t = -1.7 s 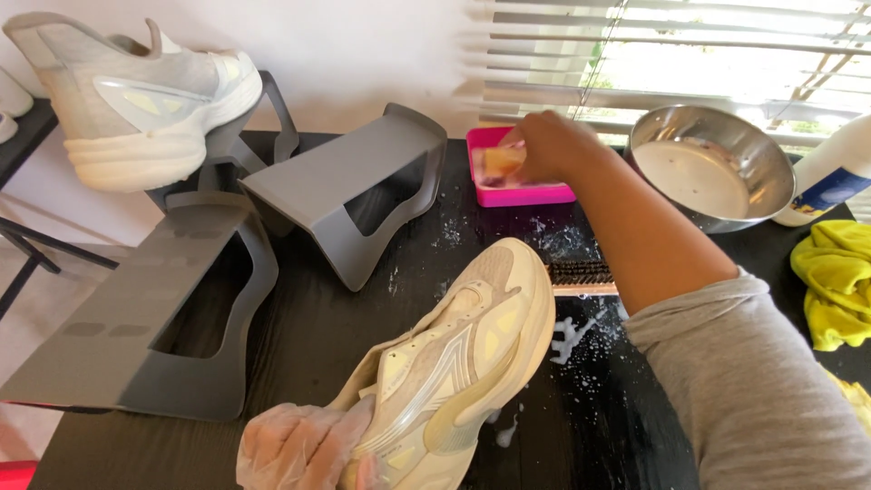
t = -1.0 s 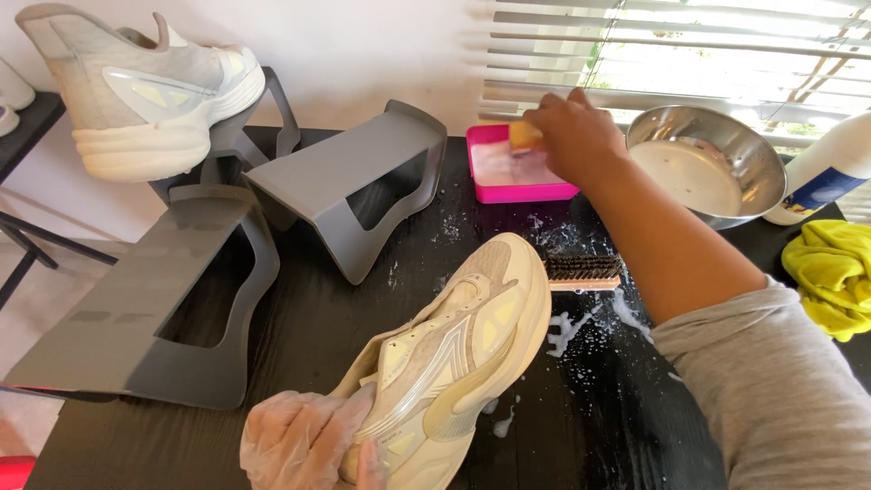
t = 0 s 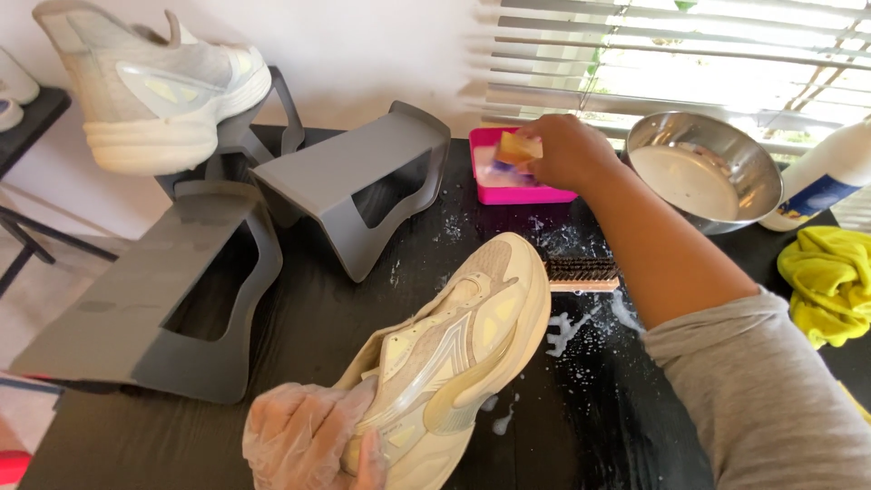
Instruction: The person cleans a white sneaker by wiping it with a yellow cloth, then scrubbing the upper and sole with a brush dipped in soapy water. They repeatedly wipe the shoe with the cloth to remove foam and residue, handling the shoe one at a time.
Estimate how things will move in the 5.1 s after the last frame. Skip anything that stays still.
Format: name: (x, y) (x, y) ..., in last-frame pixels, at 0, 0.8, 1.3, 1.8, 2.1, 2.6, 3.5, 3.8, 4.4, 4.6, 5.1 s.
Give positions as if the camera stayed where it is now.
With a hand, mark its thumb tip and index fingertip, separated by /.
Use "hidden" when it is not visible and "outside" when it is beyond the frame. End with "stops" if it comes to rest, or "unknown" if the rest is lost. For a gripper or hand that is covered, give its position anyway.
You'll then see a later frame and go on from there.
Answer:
cream-white sneaker without laces: (445, 362) (450, 369) (454, 372) (458, 369) (447, 372) (462, 369) (448, 389) (453, 399) (463, 406) stops
wooden brush with blue bristles: (516, 151) (535, 130) (546, 133) (554, 129) (621, 239) (638, 368) (498, 456) (511, 438) (559, 422) (534, 413) (523, 450)
left hand: (370, 431)/(370, 388) (376, 430)/(377, 389) (379, 432)/(378, 390) (381, 434)/(380, 390) (376, 442)/(378, 394) (432, 413)/(380, 364) (411, 416)/(378, 430) (415, 421)/(381, 427) (420, 425)/(389, 439) (425, 427)/(394, 440) (417, 425)/(390, 449)
right hand: (528, 170)/(520, 136) (539, 151)/(545, 113) (546, 151)/(551, 111) (547, 144)/(569, 106) (619, 254)/(630, 229) (652, 391)/(646, 357) outside/(461, 461) (477, 487)/(475, 440) (503, 468)/(503, 430) (493, 448)/(498, 412) outside/(479, 455)

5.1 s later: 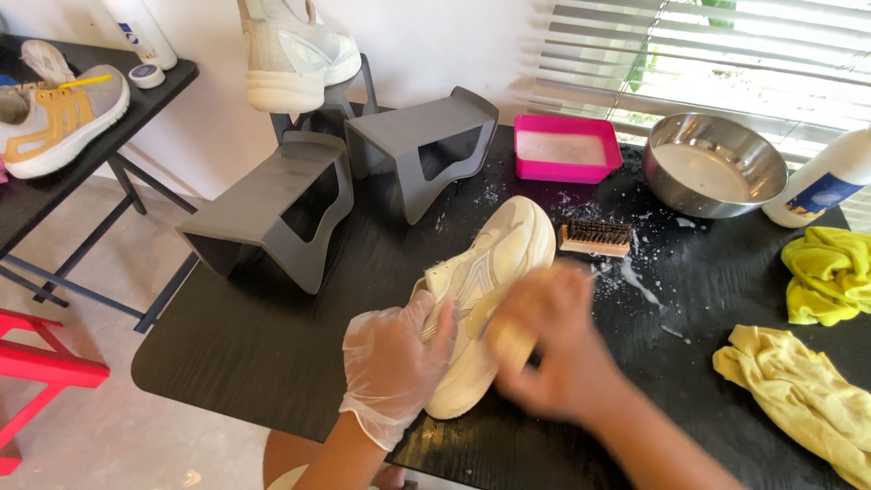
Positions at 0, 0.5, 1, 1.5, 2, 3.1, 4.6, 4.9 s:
wooden brush with blue bristles: (524, 324) (515, 323) (499, 373) (491, 350) (478, 396) (511, 339) (560, 275) (561, 280)
left hand: (448, 305)/(424, 325) (439, 306)/(415, 332) (445, 307)/(421, 333) (451, 311)/(425, 342) (452, 312)/(425, 346) (460, 314)/(430, 351) stops
right hand: (490, 359)/(491, 325) (478, 362)/(485, 331) (461, 407)/(466, 372) (458, 379)/(463, 350) (452, 425)/(450, 389) (492, 356)/(493, 326) (520, 304)/(529, 279) (525, 308)/(533, 286)

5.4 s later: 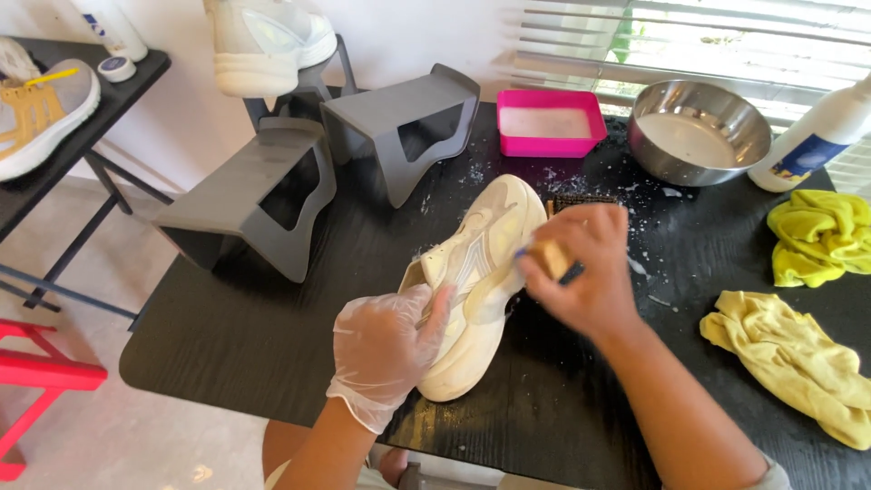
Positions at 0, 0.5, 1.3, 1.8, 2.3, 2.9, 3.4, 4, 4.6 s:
wooden brush with blue bristles: (558, 250) (495, 360) (507, 321) (551, 296) (538, 276) (536, 294) (545, 300) (557, 297) (535, 304)
left hand: (446, 292)/(412, 335) (445, 292)/(414, 327) (453, 315)/(435, 294) (436, 312)/(423, 317) (445, 310)/(432, 319) (450, 321)/(428, 325) (485, 326)/(433, 319) (464, 310)/(427, 312) (471, 302)/(432, 299)
right hand: (515, 267)/(531, 255) (454, 381)/(463, 355) (468, 350)/(479, 327) (499, 330)/(509, 304) (497, 300)/(506, 278) (497, 310)/(507, 287) (497, 330)/(506, 310) (507, 318)/(521, 295) (493, 317)/(509, 291)

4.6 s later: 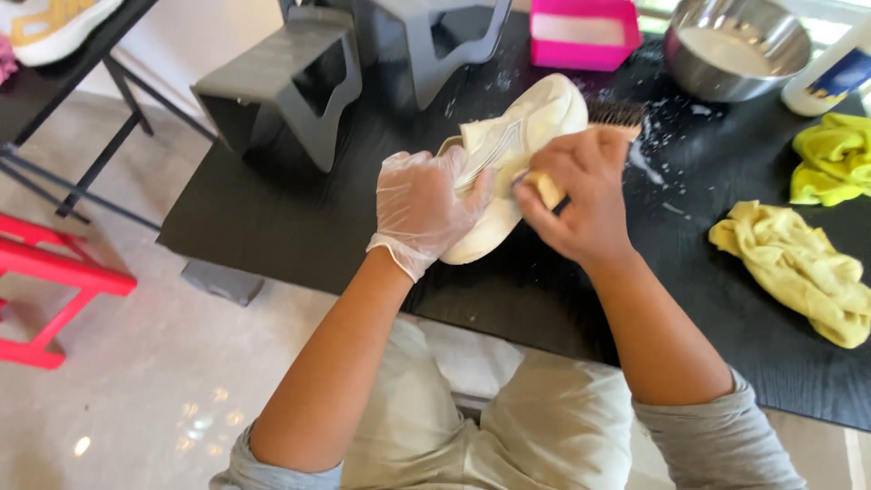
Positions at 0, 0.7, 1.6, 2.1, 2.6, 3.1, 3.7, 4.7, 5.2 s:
cream-white sneaker without laces: (504, 166) (504, 136) (498, 138) (504, 138) (504, 131) stops
wooden brush with blue bristles: (555, 177) (536, 165) (530, 161) (572, 123) (546, 161) (560, 144) (532, 168) (526, 182) (527, 187)
left hand: (494, 174)/(456, 175) (482, 150)/(451, 164) (483, 149)/(455, 167) (482, 148)/(456, 166) (481, 143)/(454, 166) (482, 144)/(456, 165) (485, 140)/(462, 164) (476, 144)/(448, 174) (476, 142)/(447, 177)
right hand: (514, 189)/(532, 165) (501, 177)/(511, 159) (494, 172)/(503, 158) (527, 145)/(535, 135) (503, 176)/(513, 164) (520, 152)/(531, 142) (493, 176)/(503, 165) (478, 204)/(485, 194) (487, 211)/(493, 198)

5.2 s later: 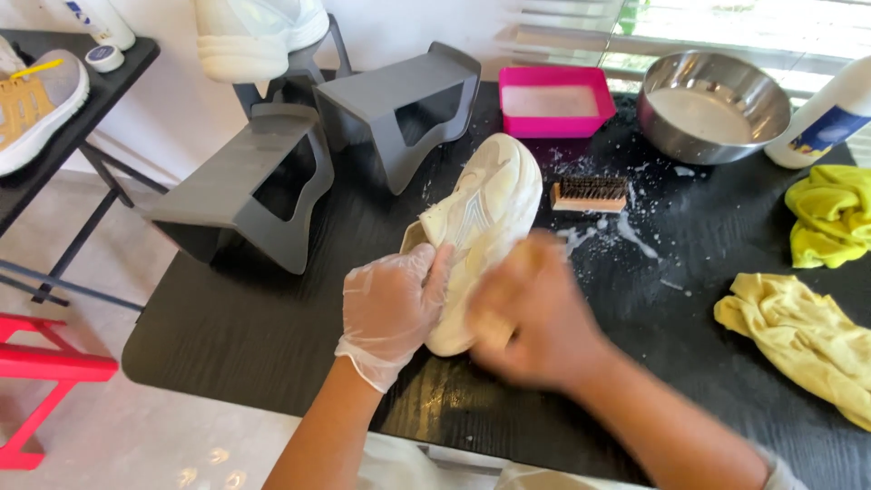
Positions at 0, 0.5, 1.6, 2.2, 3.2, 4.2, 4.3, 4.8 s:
cream-white sneaker without laces: (479, 237) (479, 238) (476, 232) (487, 248) (496, 251) (496, 237) (498, 240) (482, 246)
wooden brush with blue bristles: (509, 299) (537, 273) (488, 309) (560, 221) (598, 222) (497, 323) (480, 332) (525, 268)
right hand: (468, 330)/(473, 313) (489, 312)/(495, 296) (452, 338)/(459, 320) (514, 240)/(524, 230) (554, 222)/(566, 219) (458, 351)/(470, 330) (446, 363)/(451, 335) (481, 293)/(488, 276)

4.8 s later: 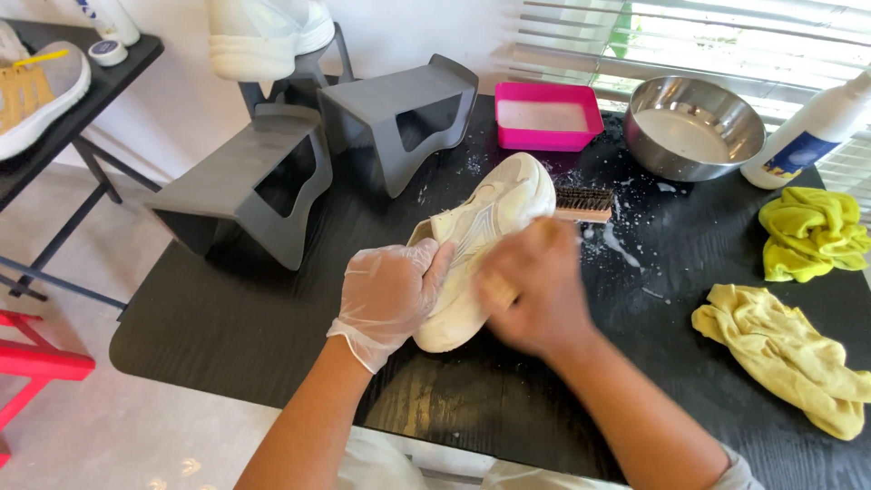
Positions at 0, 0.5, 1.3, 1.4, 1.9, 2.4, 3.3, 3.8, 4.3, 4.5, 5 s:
wooden brush with blue bristles: (517, 269) (526, 259) (530, 268) (472, 333) (471, 313) (528, 259) (556, 241) (566, 250) (530, 272) (551, 247) (506, 287)
right hand: (474, 293)/(481, 276) (478, 289)/(485, 278) (471, 290)/(480, 283) (432, 346)/(443, 332) (433, 343)/(439, 325) (484, 279)/(493, 267) (512, 257)/(523, 246) (521, 259)/(533, 252) (495, 268)/(507, 259) (509, 257)/(519, 248) (474, 305)/(481, 292)

